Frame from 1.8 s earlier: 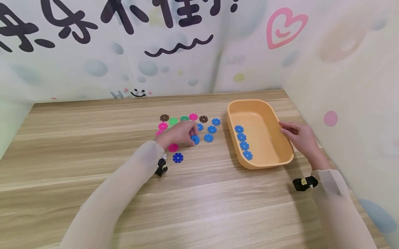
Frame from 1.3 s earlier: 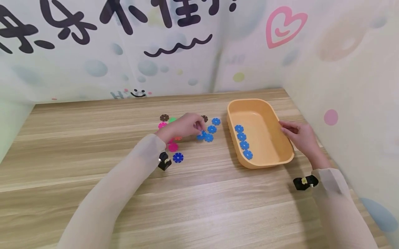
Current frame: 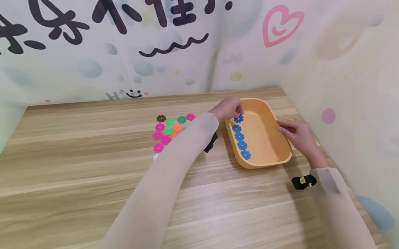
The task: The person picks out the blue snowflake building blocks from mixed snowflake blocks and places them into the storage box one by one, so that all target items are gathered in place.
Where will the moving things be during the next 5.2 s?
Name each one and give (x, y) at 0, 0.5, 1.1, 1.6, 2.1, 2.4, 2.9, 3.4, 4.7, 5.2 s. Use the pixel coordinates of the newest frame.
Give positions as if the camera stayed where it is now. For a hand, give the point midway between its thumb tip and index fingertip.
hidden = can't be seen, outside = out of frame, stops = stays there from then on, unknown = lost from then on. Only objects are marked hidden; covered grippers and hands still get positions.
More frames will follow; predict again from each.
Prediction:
left hand: (239, 115) (237, 114) (236, 116) (242, 112) (224, 115) (213, 128) (205, 136) (206, 138) stops

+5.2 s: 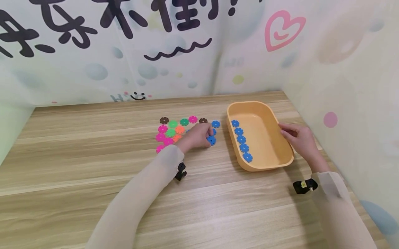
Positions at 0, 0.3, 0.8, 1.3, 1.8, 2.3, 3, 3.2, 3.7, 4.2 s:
blue snowflake block: (211, 140) (212, 140) (229, 133) (253, 139) (261, 148) (259, 153) (258, 156) stops
left hand: (211, 140) (212, 138) (229, 130) (252, 136) (260, 144) (258, 150) (257, 151) (258, 151) (260, 138) (224, 130)

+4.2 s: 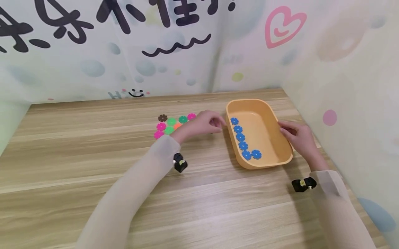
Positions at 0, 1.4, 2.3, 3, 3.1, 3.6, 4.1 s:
blue snowflake block: hidden (190, 130) (190, 130) (191, 130) (192, 129) (209, 126) (229, 130)
left hand: (223, 128) (189, 130) (190, 130) (192, 127) (193, 126) (208, 123) (229, 127)

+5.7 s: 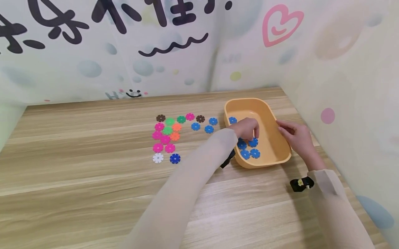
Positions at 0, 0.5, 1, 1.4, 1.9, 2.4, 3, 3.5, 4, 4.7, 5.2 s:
left hand: (253, 139) (252, 139) (253, 138) (255, 130) (237, 123) (203, 123) (195, 125) stops

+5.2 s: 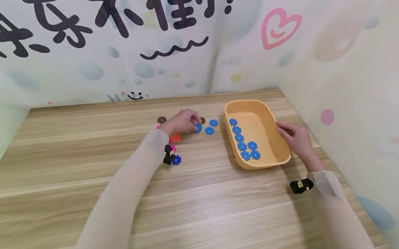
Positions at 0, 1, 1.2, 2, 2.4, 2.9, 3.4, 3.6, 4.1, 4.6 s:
blue snowflake block: (198, 128) (238, 128) (243, 129) (251, 133) (251, 135) stops
left hand: (198, 127) (238, 125) (242, 126) (249, 129) (249, 131) (249, 131) (249, 131) (250, 130) (249, 119) (221, 124)

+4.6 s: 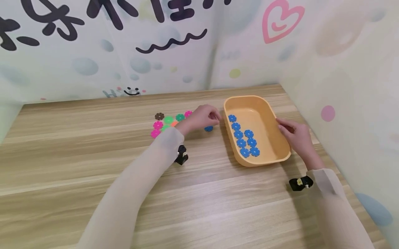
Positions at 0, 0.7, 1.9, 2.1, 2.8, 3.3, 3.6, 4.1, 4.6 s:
blue snowflake block: (209, 128) (209, 128) (209, 127) (209, 127) (214, 125) (233, 121) (244, 123) (249, 121) (247, 123)
left hand: (220, 121) (207, 126) (208, 127) (208, 127) (212, 121) (231, 118) (242, 119) (247, 117) (247, 119)

